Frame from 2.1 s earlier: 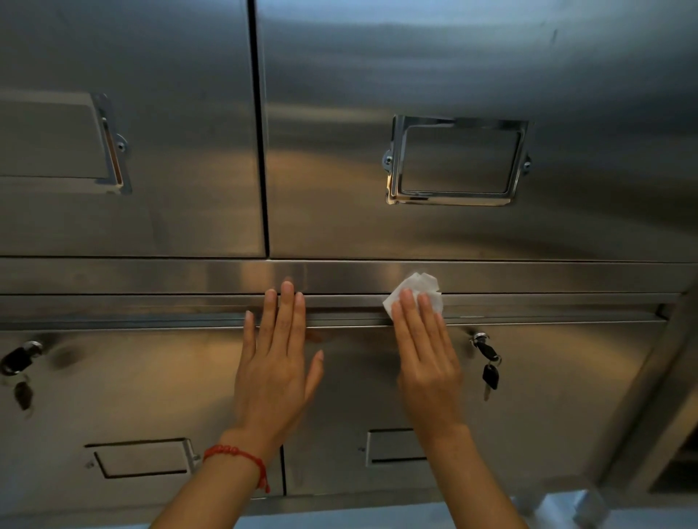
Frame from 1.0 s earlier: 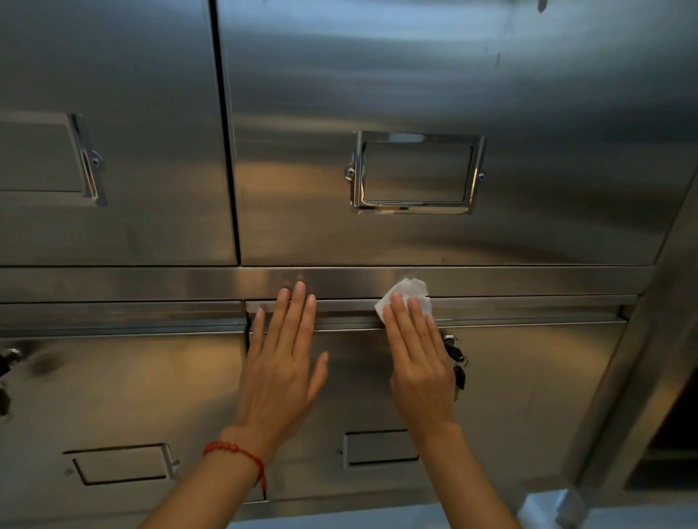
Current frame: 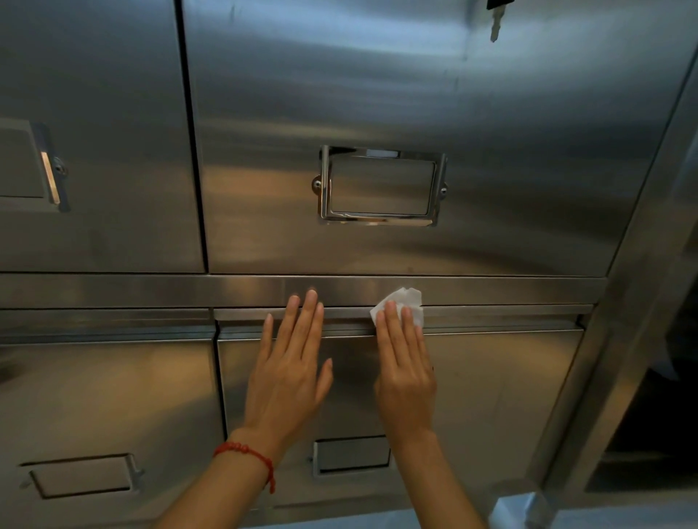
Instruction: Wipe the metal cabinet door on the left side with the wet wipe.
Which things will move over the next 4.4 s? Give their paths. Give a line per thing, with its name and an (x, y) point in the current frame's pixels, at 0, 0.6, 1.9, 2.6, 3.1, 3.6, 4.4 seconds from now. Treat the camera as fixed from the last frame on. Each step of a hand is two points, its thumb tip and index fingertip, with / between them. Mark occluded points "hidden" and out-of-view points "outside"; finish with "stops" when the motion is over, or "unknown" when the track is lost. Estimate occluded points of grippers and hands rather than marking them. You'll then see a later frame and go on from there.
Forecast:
white wet wipe: (398, 308) (420, 308) (437, 307) (455, 308) (452, 308) (475, 309) (495, 308)
right hand: (403, 344)/(388, 309) (428, 341)/(413, 309) (441, 333)/(425, 310) (466, 332)/(443, 310) (463, 332)/(439, 308) (482, 334)/(463, 311) (503, 340)/(483, 312)

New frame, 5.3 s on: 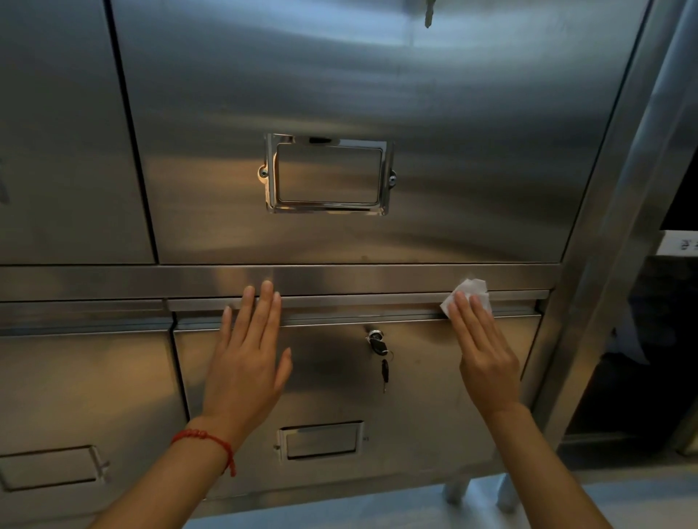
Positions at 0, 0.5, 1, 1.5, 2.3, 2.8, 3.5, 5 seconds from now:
white wet wipe: (467, 298) (468, 298) (472, 298) (489, 298) (507, 296) (491, 297) (426, 299) (398, 299)
right hand: (477, 328)/(459, 300) (473, 328)/(458, 300) (483, 327)/(464, 299) (499, 332)/(481, 300) (514, 331)/(495, 301) (502, 331)/(481, 300) (438, 323)/(416, 300) (406, 319)/(383, 302)

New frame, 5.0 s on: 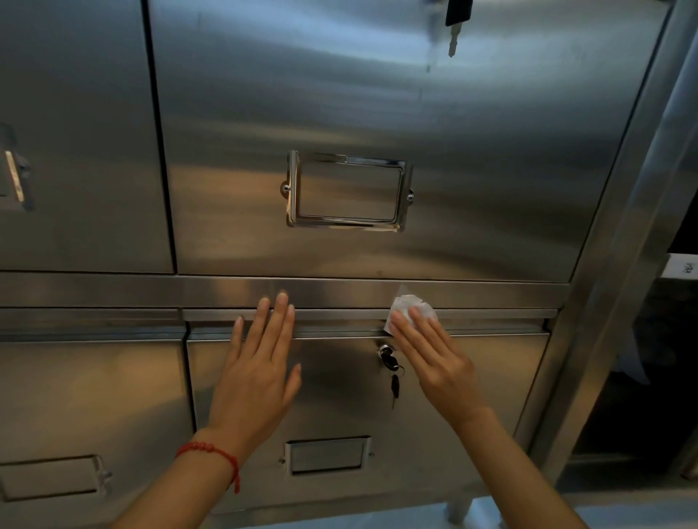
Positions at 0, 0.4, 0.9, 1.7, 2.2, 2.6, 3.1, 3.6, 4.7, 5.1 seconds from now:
white wet wipe: (410, 314) (398, 313) (386, 311) (359, 309) (347, 310) (341, 311) (318, 324) (354, 325) (482, 281) (563, 200)
left hand: (298, 361)/(286, 307) (297, 361)/(284, 307) (298, 362)/(286, 307) (297, 361)/(287, 308) (292, 362)/(286, 310) (286, 376)/(283, 326) (284, 370)/(281, 331) (322, 362)/(318, 334) (440, 287)/(436, 280) (508, 192)/(494, 199)
right hand: (419, 334)/(395, 316) (408, 332)/(383, 315) (393, 330)/(370, 315) (373, 328)/(345, 315) (358, 332)/(330, 316) (348, 335)/(325, 319) (328, 353)/(311, 332) (371, 361)/(346, 335) (492, 344)/(475, 286) (596, 266)/(560, 203)

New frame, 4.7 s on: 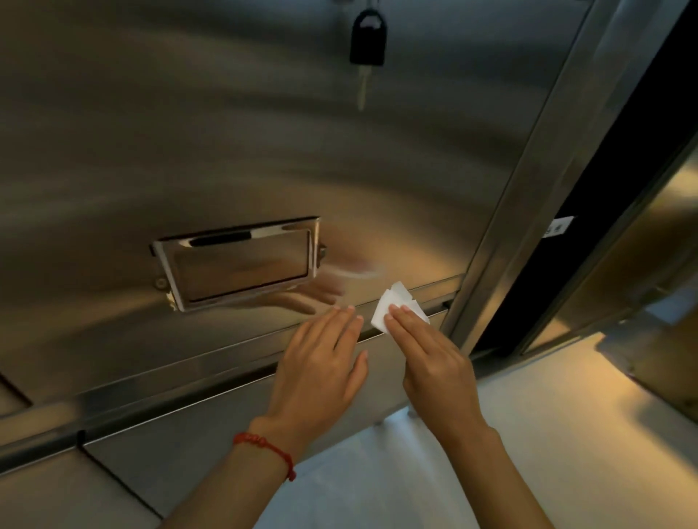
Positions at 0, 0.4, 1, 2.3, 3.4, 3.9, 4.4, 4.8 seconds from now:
white wet wipe: (398, 309) (471, 255) outside hidden hidden hidden hidden hidden
left hand: (362, 345)/(357, 321) (425, 281)/(411, 264) outside unknown
right hand: (407, 367)/(393, 321) (493, 329)/(469, 268) outside unknown

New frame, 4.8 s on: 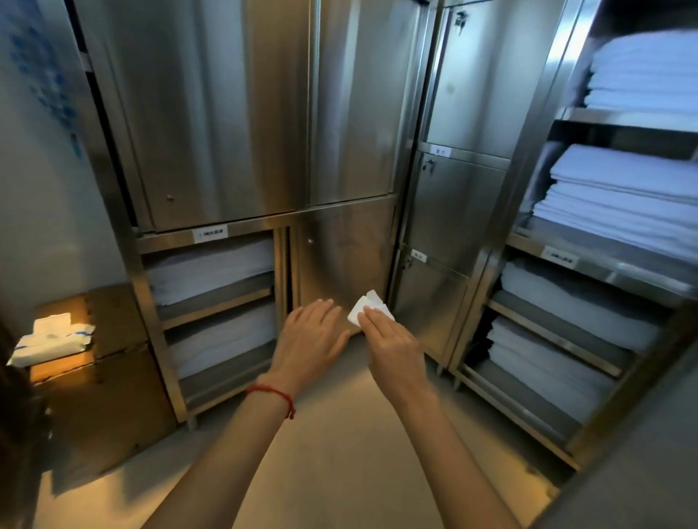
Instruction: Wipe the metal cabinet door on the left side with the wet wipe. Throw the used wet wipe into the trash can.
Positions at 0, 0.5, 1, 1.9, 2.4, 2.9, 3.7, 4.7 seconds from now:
white wet wipe: (370, 309) (463, 324) (615, 376) outside outside outside outside outside
left hand: (348, 327)/(341, 298) (438, 340)/(434, 314) (576, 385)/(571, 353) outside outside outside outside outside
right hand: (379, 353)/(365, 322) (455, 374)/(454, 336) (606, 432)/(604, 386) outside outside outside outside outside

